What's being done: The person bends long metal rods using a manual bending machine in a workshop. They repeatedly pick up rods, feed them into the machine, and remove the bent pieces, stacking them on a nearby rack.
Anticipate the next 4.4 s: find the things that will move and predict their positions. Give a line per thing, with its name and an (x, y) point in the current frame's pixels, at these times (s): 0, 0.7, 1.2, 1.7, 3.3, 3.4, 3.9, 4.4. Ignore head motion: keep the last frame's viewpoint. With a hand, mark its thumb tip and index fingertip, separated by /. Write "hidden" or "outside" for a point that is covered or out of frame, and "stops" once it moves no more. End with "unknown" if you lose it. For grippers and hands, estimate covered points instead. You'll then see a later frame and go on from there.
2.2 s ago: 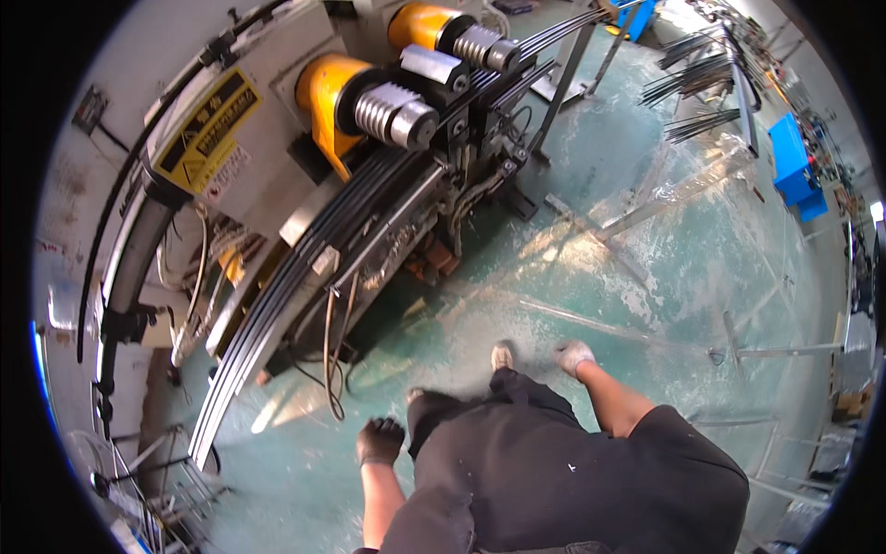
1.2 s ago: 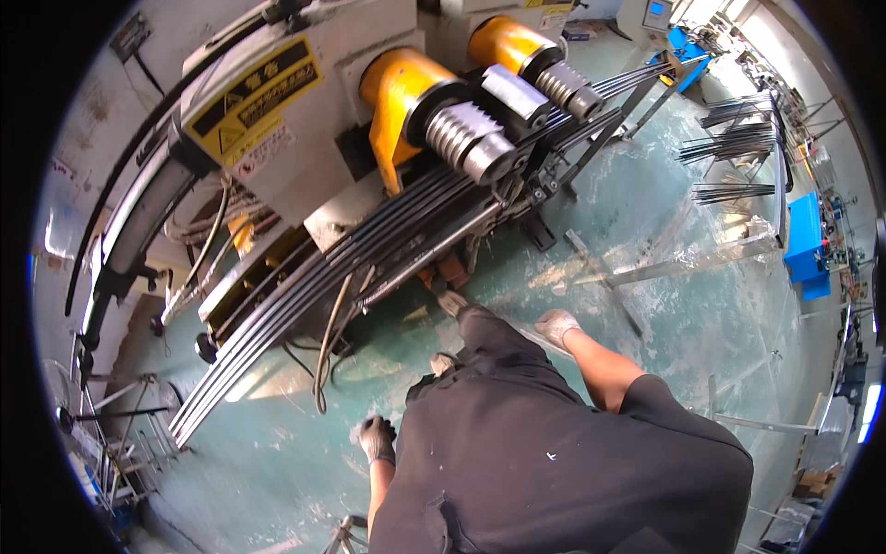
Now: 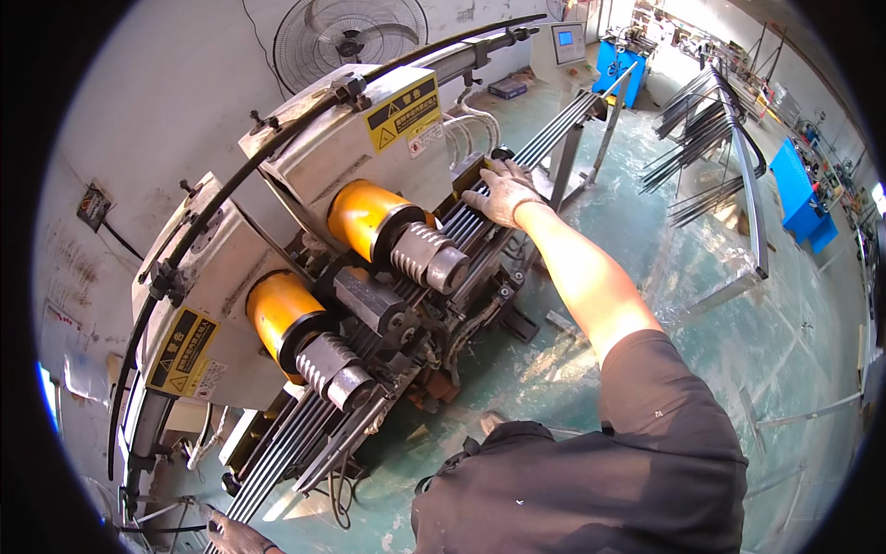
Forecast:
bundle of dark metal rods: (395, 313) (365, 335) (404, 325) (377, 352) (384, 348) (383, 348) (391, 347) (397, 346)
right hand: (467, 194)/(487, 168) (494, 118)/(520, 85) outside outside outside outside outside outside

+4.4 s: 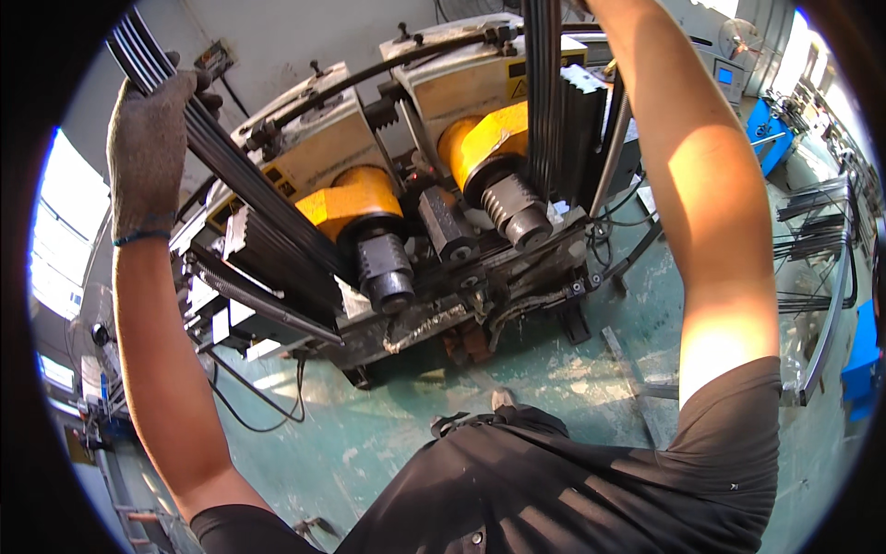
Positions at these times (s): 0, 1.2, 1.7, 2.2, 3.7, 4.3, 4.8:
bundle of dark metal rods: (451, 274) (507, 439) (531, 486) (508, 528) outside outside outside
left hand: (193, 75)/(197, 80) (344, 444)/(333, 428) (451, 506)/(440, 498) outside outside outside outside
right hand: outside (686, 300)/(667, 301) (606, 437)/(605, 430) (496, 539)/(495, 538) outside outside outside

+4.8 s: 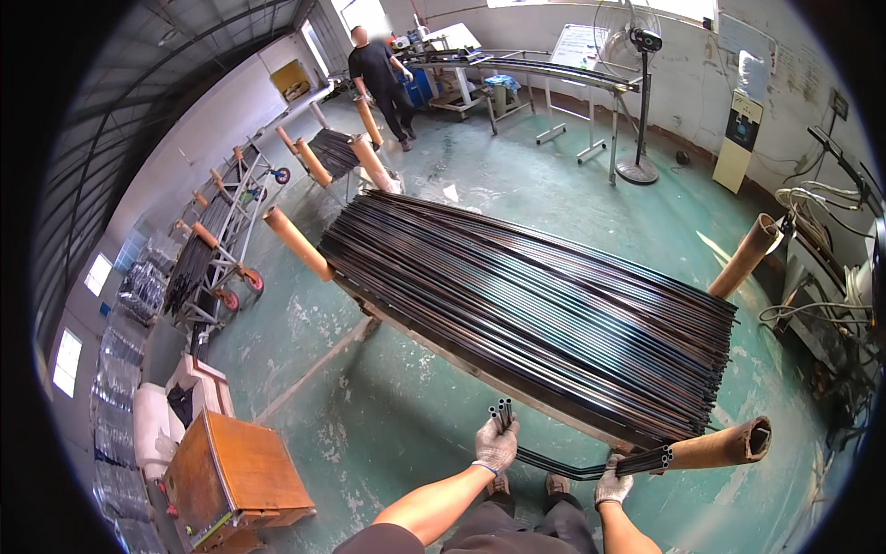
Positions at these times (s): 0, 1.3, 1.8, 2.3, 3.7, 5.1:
single U-shaped metal rod: hidden hidden hidden (568, 447) outside outside
left hand: (515, 422)/(512, 419) (536, 411)/(534, 404) (537, 411)/(532, 405) (526, 420)/(518, 418) (434, 445)/(431, 431) outside
right hand: (613, 459)/(612, 456) (604, 453)/(608, 451) (607, 455)/(605, 464) (603, 461)/(604, 464) (439, 513)/(459, 501) outside

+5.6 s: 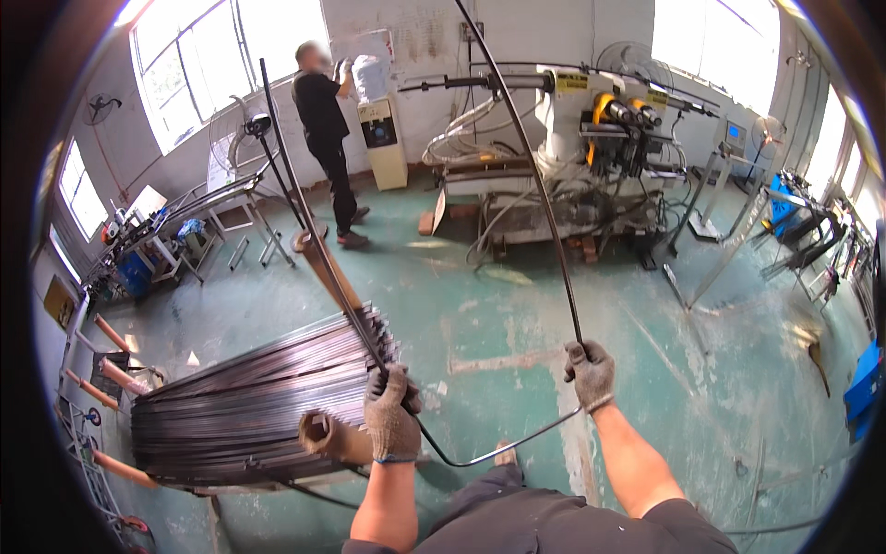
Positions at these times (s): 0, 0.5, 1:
single U-shaped metal rod: (519, 442) (500, 279) (439, 286)
left hand: (393, 367)/(399, 369) (400, 229)/(405, 233) (332, 337)/(336, 339)
right hand: (571, 341)/(568, 353) (510, 231)/(511, 233) (394, 240)/(389, 244)

